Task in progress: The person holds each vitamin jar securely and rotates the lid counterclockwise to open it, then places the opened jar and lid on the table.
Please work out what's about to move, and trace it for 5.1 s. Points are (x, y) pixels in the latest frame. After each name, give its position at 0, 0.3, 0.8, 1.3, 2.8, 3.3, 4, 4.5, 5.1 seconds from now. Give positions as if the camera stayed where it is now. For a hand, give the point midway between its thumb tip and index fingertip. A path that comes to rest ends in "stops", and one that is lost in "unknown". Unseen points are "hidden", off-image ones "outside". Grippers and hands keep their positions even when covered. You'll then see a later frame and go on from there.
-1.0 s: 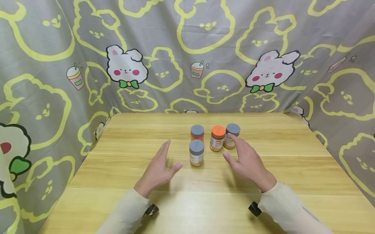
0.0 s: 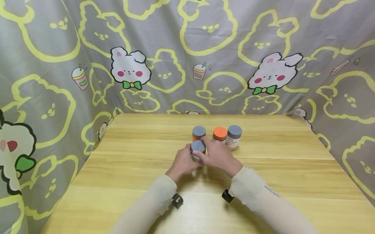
gray vitamin jar with white label: (197, 158) (197, 160) (199, 158) (202, 162) stops
gray lid of white-label jar: (198, 146) (198, 148) (204, 149) (209, 154) stops
left hand: (200, 155) (200, 157) (204, 158) (206, 165) (205, 167) stops
right hand: (197, 147) (196, 149) (201, 150) (207, 155) (206, 158) (207, 157) (207, 158) (208, 158) (208, 155)

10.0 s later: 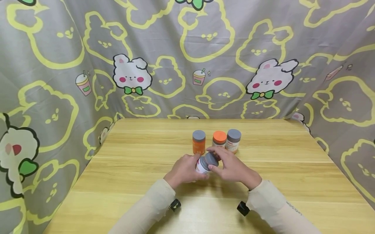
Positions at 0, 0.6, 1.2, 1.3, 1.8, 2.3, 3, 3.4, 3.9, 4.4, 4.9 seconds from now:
gray lid of white-label jar: (210, 159) (216, 156) (226, 155) (228, 155) (239, 156) (250, 155) (259, 157) (262, 158) stops
right hand: (208, 159) (213, 156) (223, 155) (225, 155) (235, 155) (247, 154) (256, 155) (259, 157) (261, 159) stops

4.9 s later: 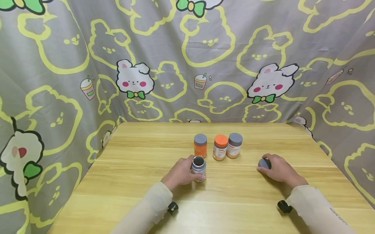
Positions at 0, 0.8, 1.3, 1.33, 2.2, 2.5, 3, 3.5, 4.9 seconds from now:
gray vitamin jar with white label: (199, 169) (199, 170) (199, 170) (199, 170) (199, 170) (199, 170) (199, 170) (199, 170) (201, 152)
orange vitamin jar with gray lid: (200, 145) (200, 145) (200, 145) (200, 145) (200, 145) (200, 145) (200, 145) (199, 145) (182, 159)
left hand: (202, 171) (202, 170) (199, 164) (199, 163) (196, 147) (197, 145) (201, 146) (200, 146) (183, 158)
right hand: (262, 164) (262, 162) (258, 153) (257, 153) (236, 149) (228, 149) (220, 152) (208, 162) (202, 149)

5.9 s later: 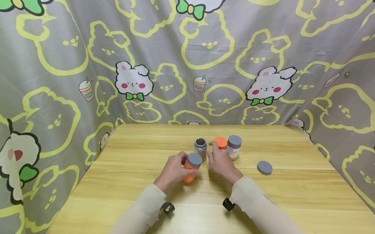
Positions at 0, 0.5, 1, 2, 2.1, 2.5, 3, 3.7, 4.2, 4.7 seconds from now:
orange vitamin jar with gray lid: (192, 168) (197, 169) (201, 169) (204, 169) stops
left hand: (194, 167) (201, 171) (206, 173) (204, 175) stops
right hand: (209, 147) (202, 161) (203, 164) (202, 166) (202, 166) (203, 167) stops

